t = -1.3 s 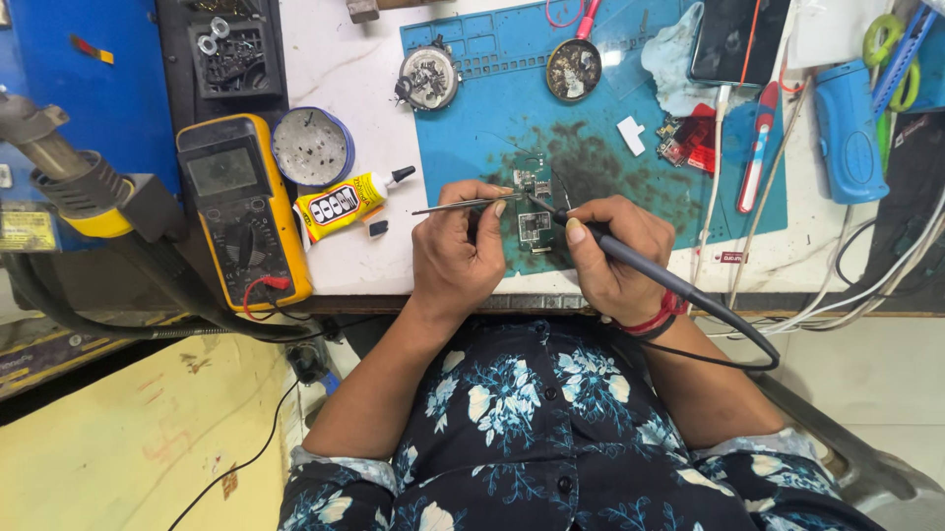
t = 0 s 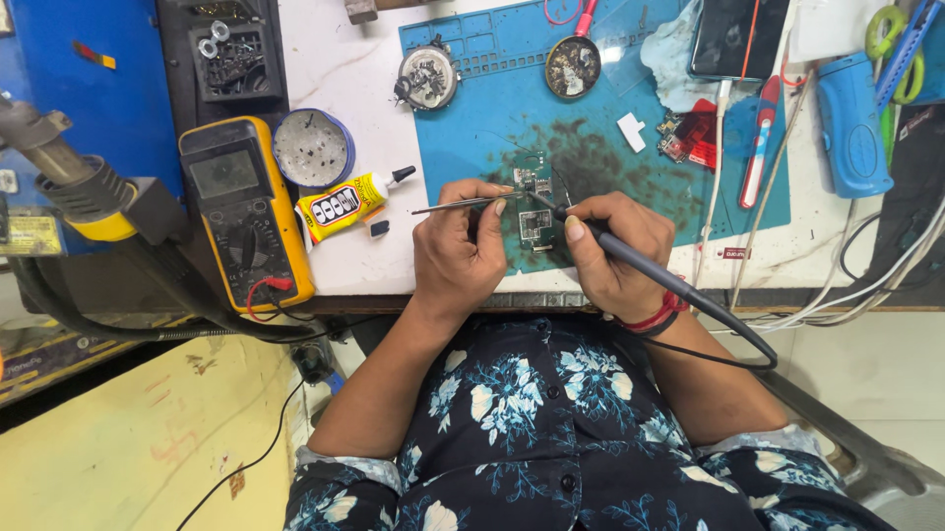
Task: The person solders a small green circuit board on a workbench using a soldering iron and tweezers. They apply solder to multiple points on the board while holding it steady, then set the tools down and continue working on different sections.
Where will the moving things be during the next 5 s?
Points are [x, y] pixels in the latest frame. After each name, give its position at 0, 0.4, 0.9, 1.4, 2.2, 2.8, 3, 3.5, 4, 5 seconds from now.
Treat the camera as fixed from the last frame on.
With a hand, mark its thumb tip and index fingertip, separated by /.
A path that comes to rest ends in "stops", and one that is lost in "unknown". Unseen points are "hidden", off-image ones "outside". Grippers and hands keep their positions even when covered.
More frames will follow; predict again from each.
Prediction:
grey soldering iron: [625, 254] [625, 253] [626, 253] [625, 253] [626, 254] [629, 255] [615, 234] [578, 225] [593, 231] [607, 259]
metal tweezers: [465, 204] [466, 203] [466, 202] [466, 202] [467, 203] [466, 203] [450, 201] [444, 196] [450, 196] [455, 197]
left hand: [497, 201]/[493, 190] [499, 200]/[492, 191] [499, 200]/[492, 191] [499, 200]/[492, 189] [498, 201]/[492, 190] [499, 200]/[492, 189] [490, 198]/[483, 186] [486, 193]/[473, 180] [489, 196]/[484, 188] [491, 196]/[483, 186]
right hand: [570, 216]/[579, 214] [570, 218]/[579, 215] [570, 218]/[579, 215] [571, 216]/[579, 214] [570, 218]/[579, 215] [576, 215]/[582, 212] [579, 208]/[582, 189] [556, 213]/[556, 172] [561, 208]/[584, 176] [560, 232]/[567, 224]

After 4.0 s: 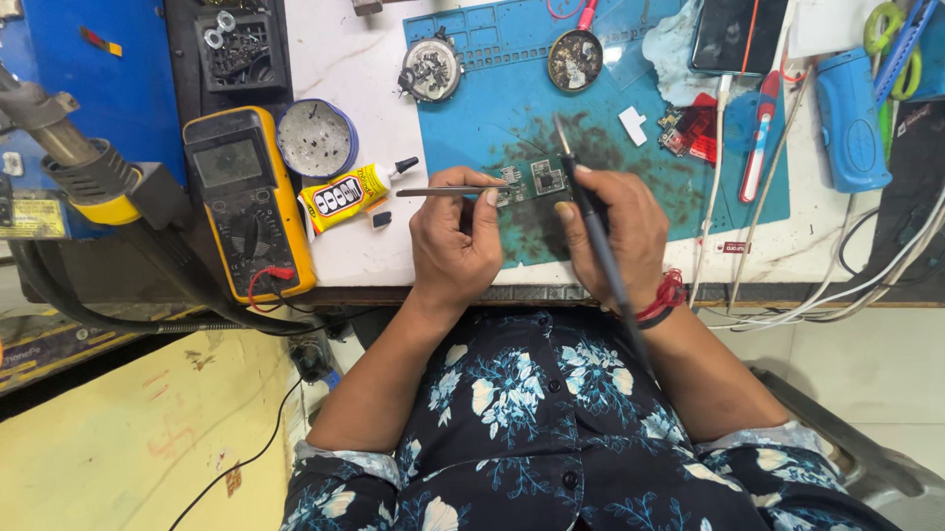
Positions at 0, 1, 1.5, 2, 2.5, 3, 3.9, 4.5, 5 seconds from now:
grey soldering iron: [594, 226] [607, 254] [606, 253] [607, 255] [568, 234] [617, 226] [628, 234] stops
metal tweezers: [452, 190] [457, 191] [456, 189] [453, 190] [445, 194] [456, 198] [476, 202] stops
right hand: [562, 202]/[585, 171] [561, 227]/[568, 219] [560, 229]/[565, 218] [565, 229]/[569, 218] [547, 211]/[545, 176] [576, 202]/[596, 172] [576, 210]/[581, 202] stops

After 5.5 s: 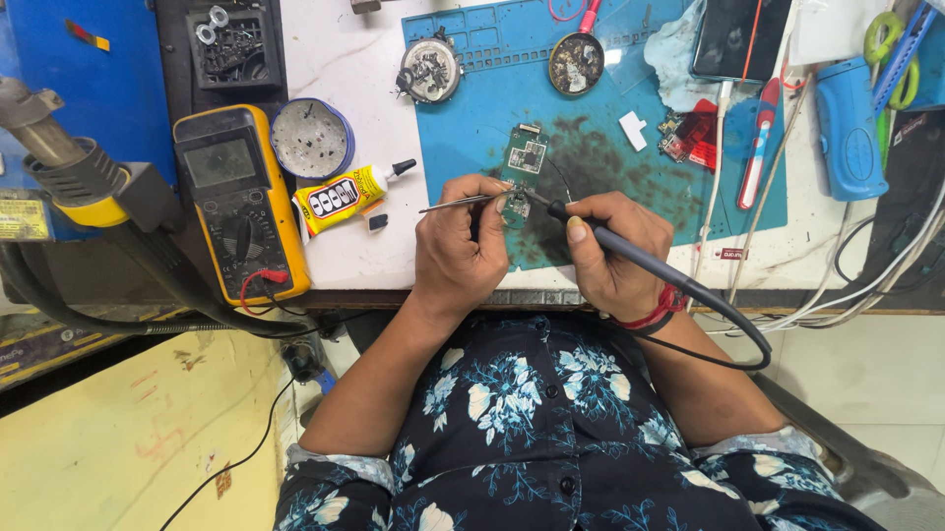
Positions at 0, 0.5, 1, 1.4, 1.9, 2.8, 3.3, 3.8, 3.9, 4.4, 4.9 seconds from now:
right hand: [572, 218]/[575, 209] [572, 219]/[575, 211] [571, 222]/[574, 213] [580, 211]/[602, 188] [574, 224]/[582, 218] [566, 225]/[575, 218] stops

